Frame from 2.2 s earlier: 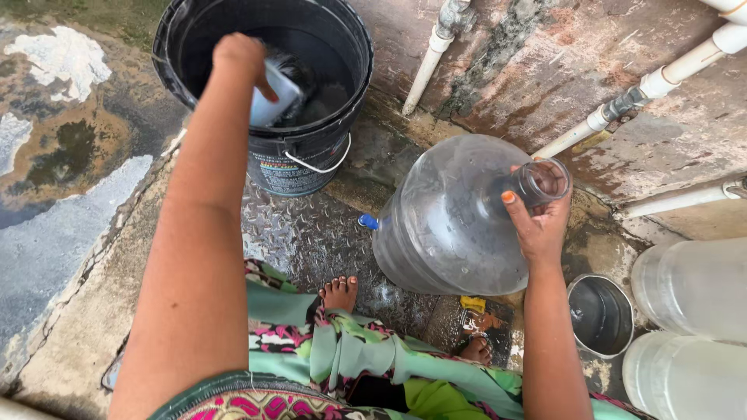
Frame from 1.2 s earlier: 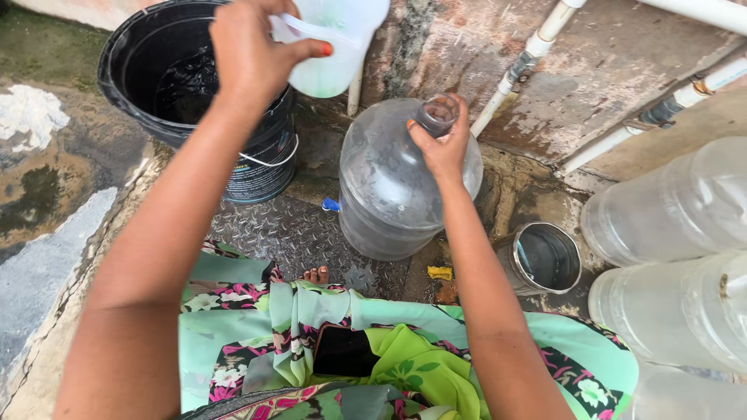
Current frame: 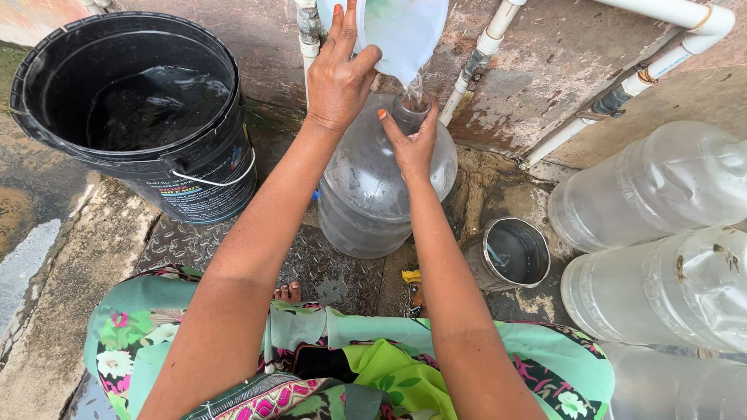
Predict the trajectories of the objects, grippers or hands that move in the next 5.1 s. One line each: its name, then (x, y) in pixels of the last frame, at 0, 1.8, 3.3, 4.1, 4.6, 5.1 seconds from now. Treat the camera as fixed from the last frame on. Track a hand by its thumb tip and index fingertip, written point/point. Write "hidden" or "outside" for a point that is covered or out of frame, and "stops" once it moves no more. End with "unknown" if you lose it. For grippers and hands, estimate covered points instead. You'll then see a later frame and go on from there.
pale blue plastic mug: (394, 29) hidden (171, 112) stops
large clear water jug with blue tap: (381, 177) (384, 174) (452, 145) (382, 148) (442, 101) (395, 200)
right hand: (381, 114)/(421, 90) (385, 109)/(441, 90) (702, 124)/(678, 97) (493, 226)/(477, 229) (629, 177)/(612, 162) (546, 212)/(536, 214)

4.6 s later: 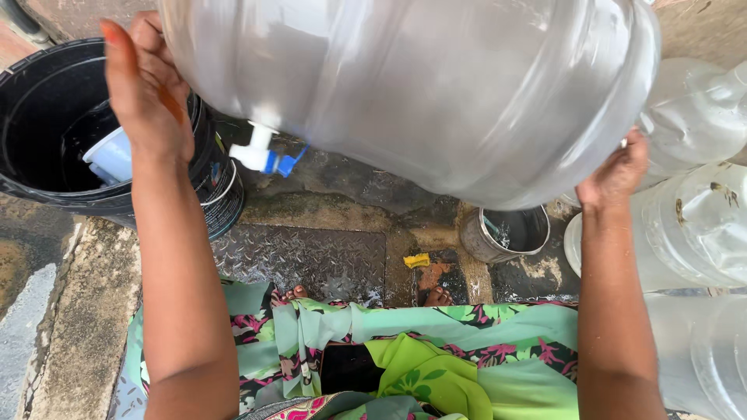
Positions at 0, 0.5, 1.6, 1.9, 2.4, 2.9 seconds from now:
large clear water jug with blue tap: (414, 82) (386, 188) (391, 90) (376, 123) (383, 94) (375, 167)
left hand: (158, 63)/(207, 43) (288, 117)/(258, 136) (129, 111)/(144, 22) (193, 74)/(226, 80) (96, 73)/(166, 65) (251, 111)/(238, 123)
right hand: (618, 128)/(598, 115) (539, 175)/(530, 179) (620, 134)/(596, 118) (529, 168)/(514, 169) (615, 127)/(606, 114) (534, 165)/(516, 175)

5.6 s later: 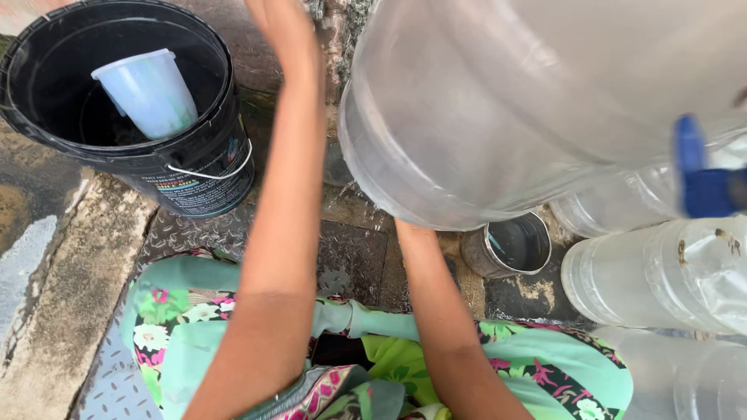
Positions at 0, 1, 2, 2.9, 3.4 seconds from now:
large clear water jug with blue tap: (537, 99) (649, 189) (660, 167) (702, 180) (665, 167)
left hand: (307, 21)/(307, 5) (576, 224)/(572, 194) (578, 221)/(572, 196) (595, 218)/(589, 192) (565, 190)/(568, 164)
right hand: (422, 146)/(405, 130) (567, 201)/(553, 183) (560, 197)/(549, 177) (582, 207)/(573, 186) (556, 192)/(555, 176)

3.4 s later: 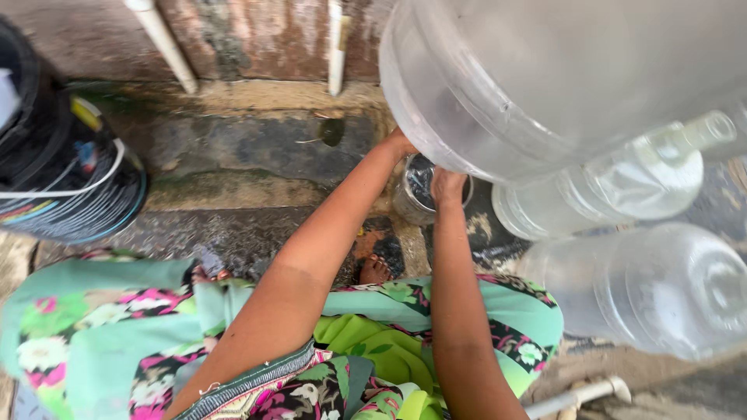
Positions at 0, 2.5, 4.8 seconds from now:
left hand: (469, 121)/(469, 93) (268, 223)/(254, 202) unknown

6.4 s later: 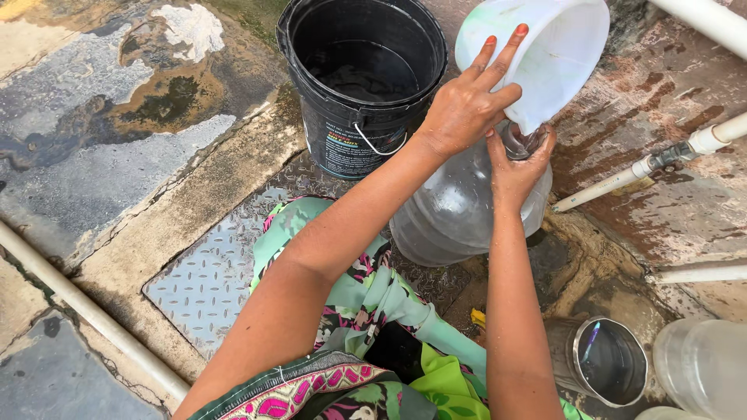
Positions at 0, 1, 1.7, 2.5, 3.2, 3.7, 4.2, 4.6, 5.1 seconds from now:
pale blue plastic mug: (537, 52) (559, 57) (445, 19) (349, 62) stops
large clear water jug with blue tap: (465, 204) (462, 197) (468, 182) (531, 221) (534, 210) (433, 171) (452, 183) (531, 258) (656, 196)
left hand: (493, 96)/(496, 96) (503, 85)/(492, 101) (439, 51)/(414, 35) (457, 99)/(440, 62) (440, 138)/(446, 145) (403, 124)/(413, 139) (398, 145)/(408, 165) (437, 159)/(405, 185) (484, 71)/(505, 54)
right hand: (487, 130)/(534, 117) (477, 157)/(532, 154) (480, 189)/(535, 164) (665, 180)/(689, 179) (557, 193)/(560, 191) unknown

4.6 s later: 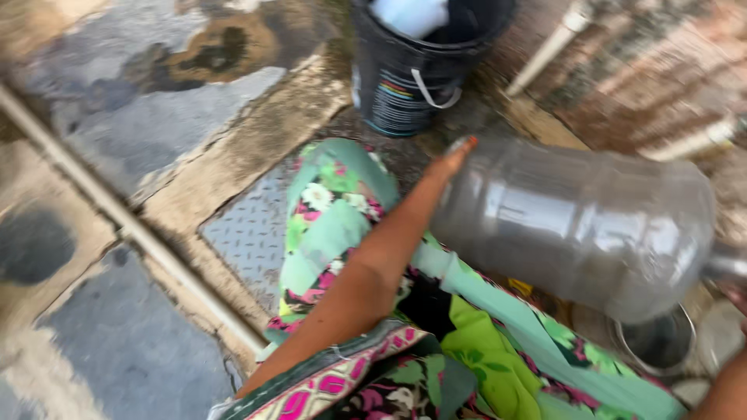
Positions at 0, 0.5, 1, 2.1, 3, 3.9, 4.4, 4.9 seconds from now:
large clear water jug with blue tap: (578, 228) (740, 158) (575, 187) (667, 144) (696, 147) (643, 136) (586, 162) (604, 161)
left hand: (488, 118)/(449, 148) (565, 8)/outside (547, 72)/(499, 48) outside (519, 29)/outside (461, 4)/outside (485, 25)/(487, 40) (510, 58)/(493, 58)
right hand: (727, 230)/(715, 233) outside (707, 295)/(694, 285) outside outside outside outside/(717, 294) outside

